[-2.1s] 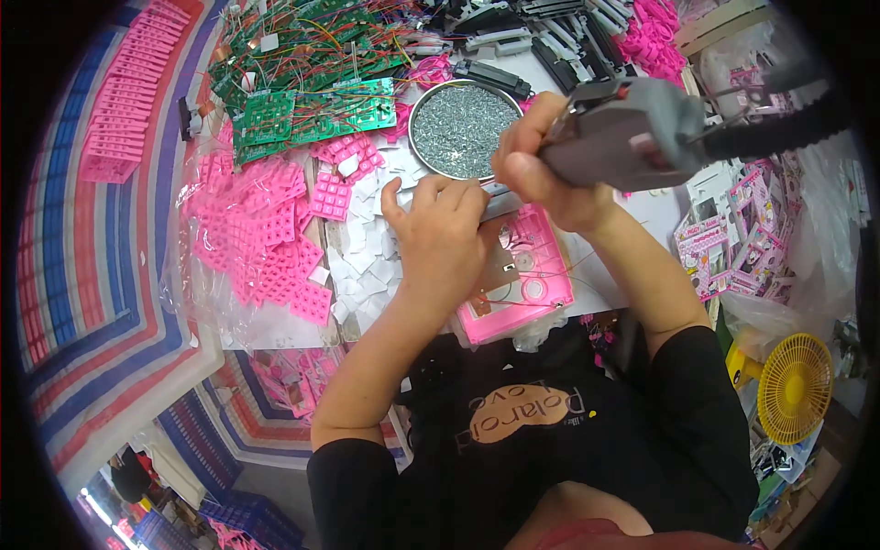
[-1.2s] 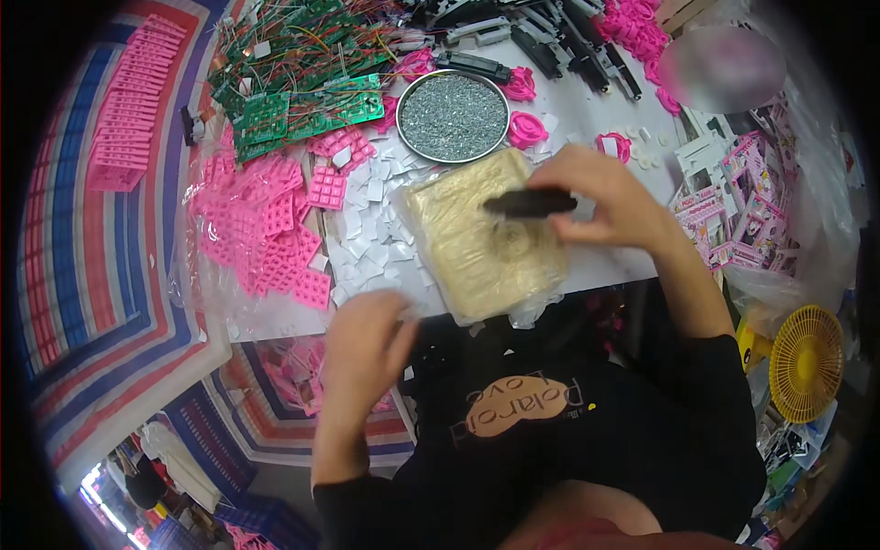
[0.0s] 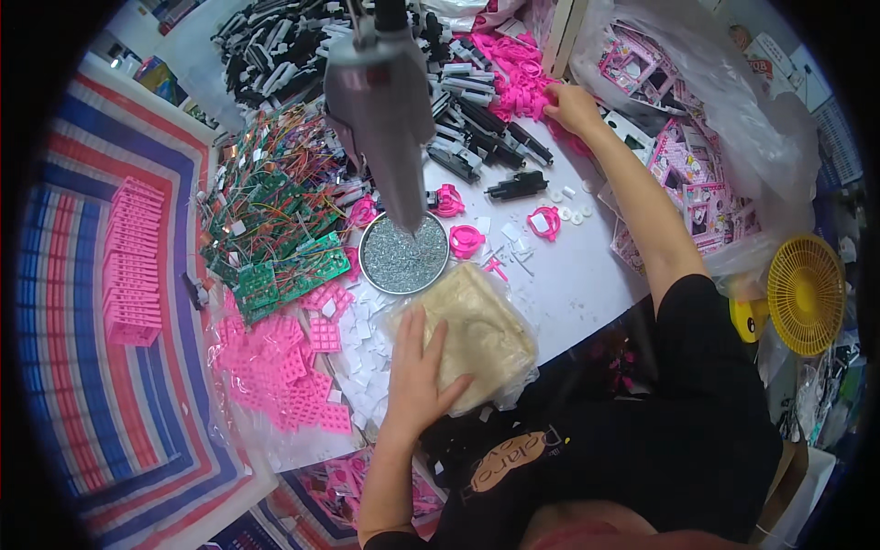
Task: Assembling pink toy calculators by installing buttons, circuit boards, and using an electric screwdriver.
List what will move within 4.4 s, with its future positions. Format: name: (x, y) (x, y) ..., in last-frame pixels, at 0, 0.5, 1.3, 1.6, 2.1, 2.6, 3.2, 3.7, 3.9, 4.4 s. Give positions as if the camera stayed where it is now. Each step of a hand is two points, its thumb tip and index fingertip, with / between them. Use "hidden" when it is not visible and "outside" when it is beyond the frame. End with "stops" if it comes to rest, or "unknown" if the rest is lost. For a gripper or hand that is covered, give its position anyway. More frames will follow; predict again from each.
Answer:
pink ring knob: hidden (487, 351) (483, 334) (484, 332) (491, 339) (475, 338) hidden hidden hidden hidden
pink plastic front panel: hidden hidden hidden (126, 334) (133, 320) (207, 392) (455, 363) (498, 338) (489, 361) (472, 346)
printed Hello Kitty card: hidden hidden hidden hidden hidden (640, 243) (639, 241) (544, 373) (490, 358) (436, 369)
left hand: (468, 375)/(443, 322) (471, 348)/(461, 334) (302, 331)/(282, 302) (168, 318)/(154, 329) (138, 323)/(137, 333) (175, 442)/(168, 423) (404, 393)/(405, 383) (409, 348)/(454, 330) (421, 353)/(450, 337) (403, 381)/(399, 338)
right hand: (550, 104)/(547, 88) (496, 345)/(489, 334) (495, 315)/(490, 301) (498, 317)/(497, 303) (501, 327)/(498, 312) (618, 214)/(616, 193) (661, 254)/(669, 222) (558, 299)/(532, 284) (486, 303)/(464, 257) (524, 358)/(485, 291)

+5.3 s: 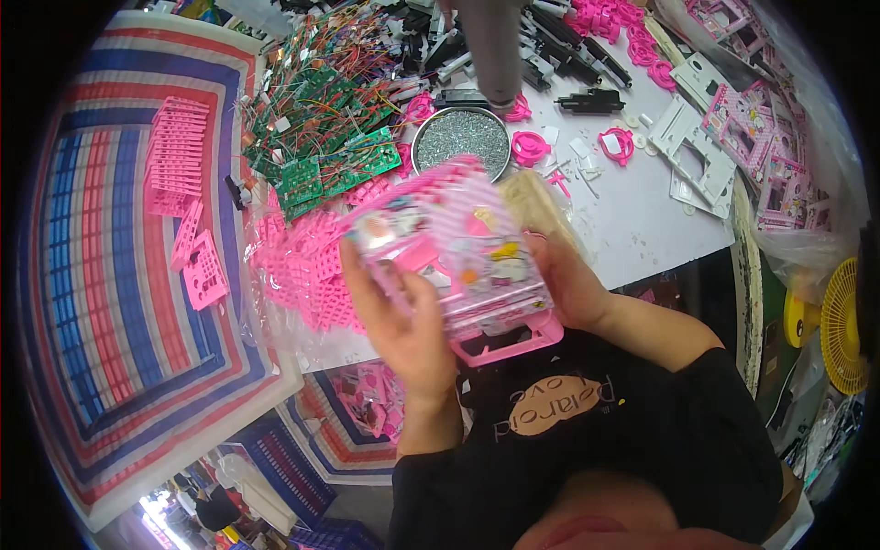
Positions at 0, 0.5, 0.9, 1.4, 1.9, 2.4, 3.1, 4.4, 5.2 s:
pink plastic front panel: (461, 264) (504, 244) (508, 247) (493, 241) (454, 234) (456, 220) (509, 253) (511, 242) (504, 243)
printed Hello Kitty card: (447, 257) (480, 282) (482, 275) (481, 269) (456, 256) (463, 239) hidden hidden hidden
left hand: (435, 285)/(339, 249) (489, 303)/(411, 253) (491, 296)/(413, 246) (479, 276)/(409, 241) (379, 264)/(403, 242) (381, 272)/(413, 251) (454, 295)/(463, 275) (520, 304)/(524, 268) (536, 270)/(531, 277)
right hand: (521, 246)/(489, 258) (528, 232)/(506, 236) (530, 239)/(509, 246) (519, 219)/(472, 226) (526, 283)/(504, 246) (532, 271)/(513, 234) (564, 229)/(535, 203) (632, 108)/(635, 103) (525, 254)/(528, 250)

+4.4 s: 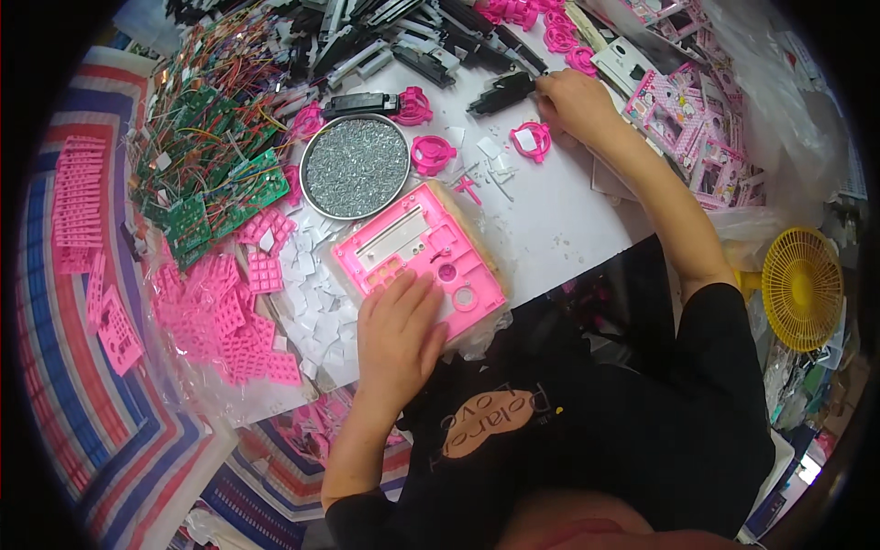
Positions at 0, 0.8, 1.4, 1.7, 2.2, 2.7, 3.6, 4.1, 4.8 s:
gray electric screwdriver: (459, 49) (459, 49) (459, 49) (459, 49) (459, 49) (459, 49) (602, 262) (596, 200) (517, 226)
small white gear: hidden hidden (430, 273) (448, 275) stops
left hand: (438, 328)/(437, 291) (451, 295)/(446, 303) (438, 297)/(427, 280) (440, 312)/(434, 289) (442, 311)/(436, 289) (362, 172)/(352, 168) (455, 299)/(453, 290) (460, 306)/(446, 278) (457, 309)/(455, 288)
right hand: (546, 99)/(548, 93) (437, 283)/(440, 277) (435, 262)/(429, 255) (458, 262)/(458, 256) (460, 263)/(456, 256) (528, 27)/outside (501, 343)/(487, 263) (479, 268)/(477, 213) (437, 281)/(432, 250)

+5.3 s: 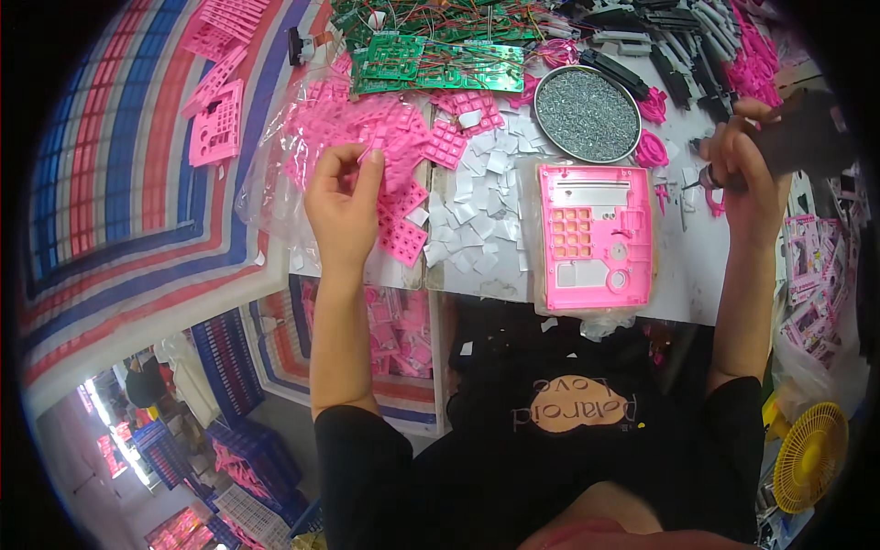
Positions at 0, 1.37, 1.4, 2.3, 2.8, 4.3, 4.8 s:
gray electric screwdriver: (791, 137) hidden hidden (760, 100) stops
pink button keypad: (371, 165) (574, 230) (573, 231) (590, 244) (604, 254) stops
wired circuit board: hidden hidden hidden (386, 12) (489, 144) (516, 222) (494, 244)
left hand: (378, 155)/(373, 148) (543, 275)/(554, 253) (539, 276)/(549, 254) (377, 9)/(360, 16) (490, 172)/(514, 168) (507, 241)/(536, 203) (469, 257)/(486, 209)
right hand: (741, 141)/(734, 95) (585, 233)/(583, 194) (585, 248)/(581, 202) (563, 320)/(553, 237) (549, 170)/(524, 152) (540, 192)/(520, 204) (717, 296)/(706, 276)

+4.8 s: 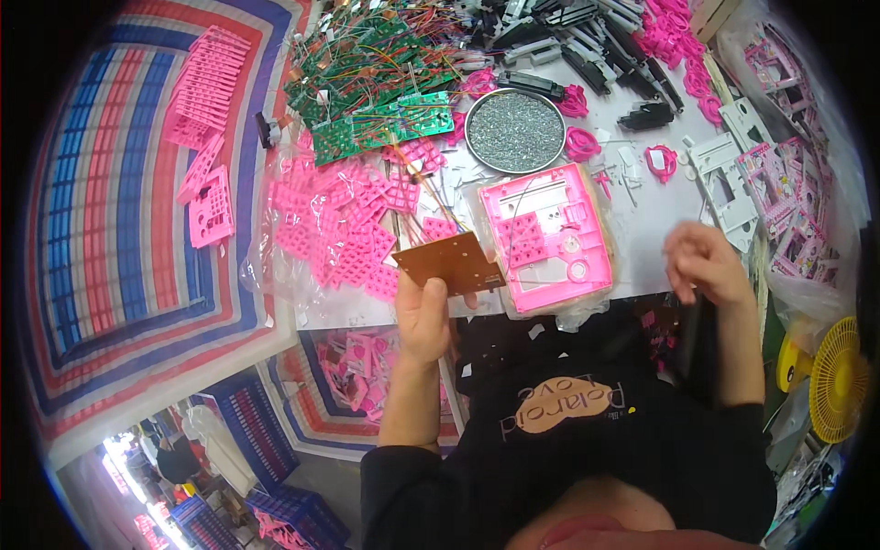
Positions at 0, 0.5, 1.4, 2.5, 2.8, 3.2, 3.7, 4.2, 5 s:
gray electric screwdriver: (620, 54) (620, 54) (620, 54) (620, 54) (620, 54) (620, 54) (620, 54) (620, 54) (675, 171)
wired circuit board: (448, 265) (501, 252) (530, 240) (524, 235) (522, 240) (522, 242) (522, 238) (531, 239) (525, 234)
left hand: (428, 280)/(437, 239) (483, 264)/(500, 228) (521, 349)/(517, 299) (522, 278)/(521, 248) (512, 128)/(506, 120) (513, 111)/(499, 111) (496, 129)/(480, 140) (534, 250)/(526, 246) (546, 257)/(542, 249)
right hand: (678, 254)/(663, 240) (574, 300)/(579, 265) (530, 223)/(527, 210) (549, 285)/(532, 244) (550, 280)/(531, 242) (552, 278)/(531, 242) (550, 272)/(530, 240) (649, 130)/(655, 89) (563, 234)/(568, 186)

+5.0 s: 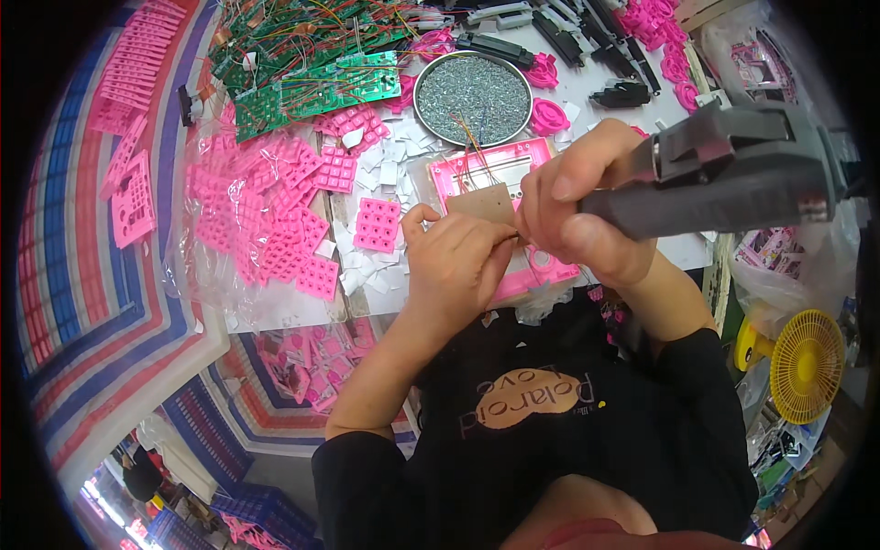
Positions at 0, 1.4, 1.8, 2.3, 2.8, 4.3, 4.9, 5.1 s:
gray electric screwdriver: (715, 179) (695, 191) (700, 174) (641, 209) (639, 226) (611, 241) (550, 156) (547, 157)
left hand: (509, 245)/(505, 236) (500, 255)/(497, 246) (487, 185)/(477, 172) (451, 89)/(442, 86) (472, 296)/(475, 281) (484, 274)/(462, 258) (462, 307)/(454, 268) (440, 280)/(432, 252)
right hand: (564, 237)/(567, 172) (582, 253)/(569, 187) (568, 227)/(565, 170) (503, 258)/(514, 216) (500, 264)/(511, 227) (498, 287)/(502, 222) (439, 211)/(441, 188) (433, 211)/(441, 184)

